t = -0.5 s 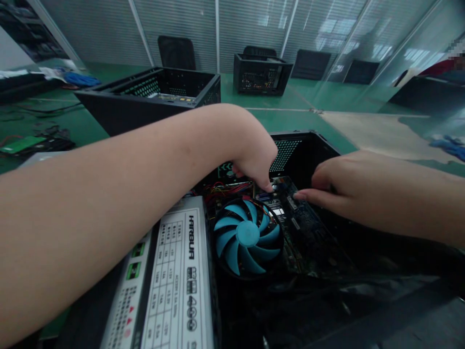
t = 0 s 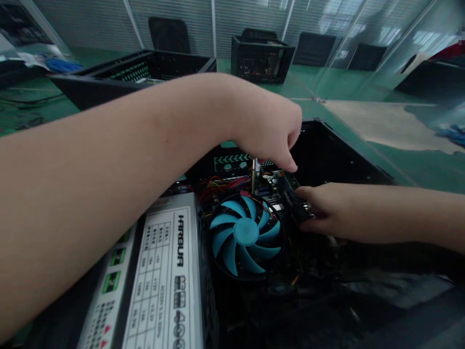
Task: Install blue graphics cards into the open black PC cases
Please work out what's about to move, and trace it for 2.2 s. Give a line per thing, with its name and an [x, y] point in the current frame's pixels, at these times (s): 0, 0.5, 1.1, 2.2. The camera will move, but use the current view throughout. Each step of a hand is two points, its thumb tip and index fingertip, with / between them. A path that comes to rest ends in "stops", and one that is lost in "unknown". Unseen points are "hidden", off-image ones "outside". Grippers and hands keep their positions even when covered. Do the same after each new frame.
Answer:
left hand: [289, 165]/[268, 162] [291, 120]/[262, 109] [285, 137]/[267, 121] [273, 144]/[274, 127]
right hand: [301, 222]/[299, 217] [308, 191]/[303, 187] [305, 207]/[306, 203] [307, 219]/[306, 215]

